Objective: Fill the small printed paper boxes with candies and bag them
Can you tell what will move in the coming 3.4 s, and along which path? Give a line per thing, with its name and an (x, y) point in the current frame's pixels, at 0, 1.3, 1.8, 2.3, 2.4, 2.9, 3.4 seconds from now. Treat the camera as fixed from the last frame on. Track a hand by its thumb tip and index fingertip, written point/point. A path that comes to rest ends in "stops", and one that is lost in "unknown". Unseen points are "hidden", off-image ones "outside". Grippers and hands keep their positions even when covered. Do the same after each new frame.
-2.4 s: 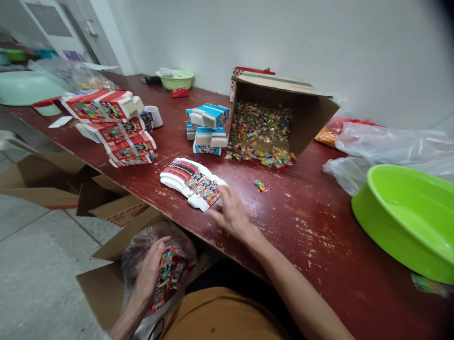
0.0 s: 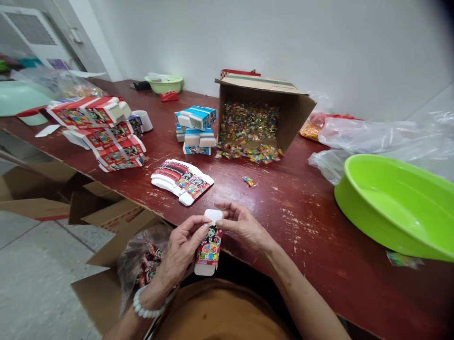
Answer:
small red printed paper box: (209, 244) (205, 243) (214, 255) (186, 282) (185, 260) (202, 243) (203, 253)
small clear candy packet: (249, 180) (249, 180) (249, 180) (229, 203) (218, 224) (208, 233) hidden
left hand: (211, 227)/(211, 222) (205, 217)/(218, 217) (218, 236)/(220, 229) (183, 295)/(189, 279) (196, 265)/(201, 259) (217, 242)/(216, 231) (209, 230)/(212, 216)
right hand: (215, 224)/(215, 211) (209, 221)/(209, 226) (233, 196)/(231, 195) (233, 204)/(233, 201) (225, 217)/(220, 217) (213, 231)/(207, 232) (207, 238)/(209, 221)

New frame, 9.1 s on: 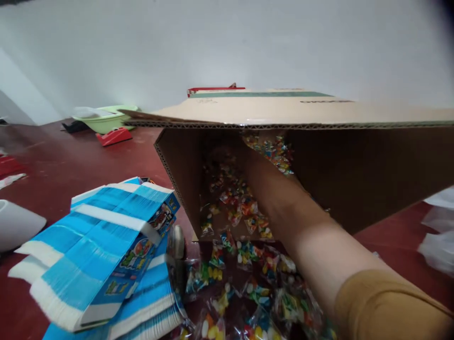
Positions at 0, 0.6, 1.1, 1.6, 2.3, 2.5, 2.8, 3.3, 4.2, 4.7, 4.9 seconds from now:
heap of candy packets: (247, 217) (291, 318) outside hidden hidden hidden hidden hidden hidden hidden hidden

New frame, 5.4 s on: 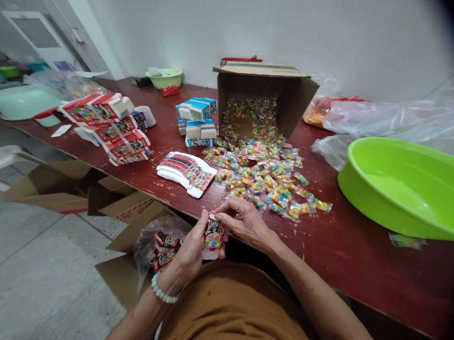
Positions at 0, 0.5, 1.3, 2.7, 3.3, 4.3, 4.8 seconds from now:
small red printed paper box: (213, 235) (213, 238) (191, 255) (215, 250) (214, 248) (181, 250) (168, 235)
left hand: (210, 210)/(227, 223) (211, 214)/(226, 229) (197, 270)/(197, 265) (221, 227)/(227, 233) (215, 217)/(230, 219) (180, 229)/(184, 223) (171, 226)/(167, 215)
right hand: (218, 213)/(217, 217) (216, 225)/(212, 227) (245, 220)/(241, 212) (219, 233)/(216, 223) (214, 228)/(213, 225) (182, 263)/(177, 221) (197, 192)/(209, 174)

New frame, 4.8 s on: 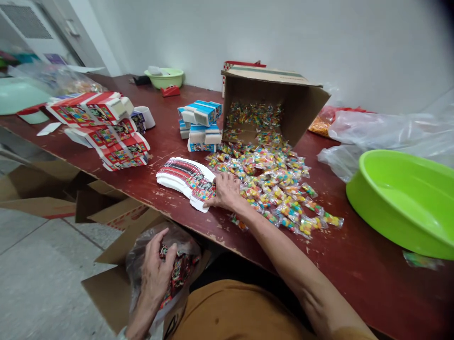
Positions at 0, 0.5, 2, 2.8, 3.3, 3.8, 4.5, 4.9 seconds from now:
small red printed paper box: (204, 193) (215, 238) (222, 245) (230, 252) (228, 265) (226, 258) (227, 271) (211, 289)
left hand: (174, 243)/(168, 230) (220, 245)/(227, 234) (244, 258)/(238, 250) (229, 246)/(221, 228) (228, 240)/(216, 229) (222, 225)/(237, 235) (227, 244)/(233, 237) (209, 276)/(203, 273)
right hand: (202, 204)/(215, 183) (224, 228)/(225, 225) (234, 233)/(234, 240) (234, 238)/(231, 227) (231, 237)/(232, 235) (230, 236)/(229, 235) (237, 239)/(231, 240) (241, 226)/(243, 222)

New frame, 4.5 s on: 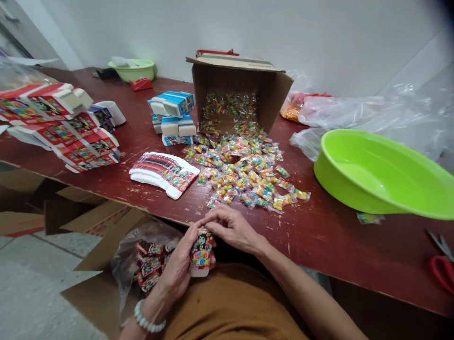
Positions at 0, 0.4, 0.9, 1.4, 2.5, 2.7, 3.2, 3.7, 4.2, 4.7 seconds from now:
small red printed paper box: (201, 251) (188, 270) (178, 250) (198, 245) (195, 251) (197, 252) (190, 254) hidden hidden hidden
small red printed paper box: (182, 179) (182, 179) (182, 179) (182, 179) (182, 179) (182, 179) (182, 179) (182, 179) (177, 183) (186, 235)
small clear candy packet: (214, 203) (215, 206) (208, 224) hidden hidden hidden hidden hidden hidden hidden
left hand: (200, 227)/(209, 221) (184, 259)/(181, 258) (187, 257)/(193, 239) (207, 239)/(209, 230) (195, 219)/(212, 220) (195, 219)/(212, 216) (191, 228)/(200, 216) unknown
right hand: (211, 221)/(204, 223) (219, 212)/(220, 208) (216, 222)/(212, 211) (215, 217)/(211, 207) (199, 234)/(197, 238) (198, 231)/(201, 235) (188, 246)/(187, 243) (179, 186)/(190, 169) (189, 176)/(192, 169) (189, 207)/(188, 198)

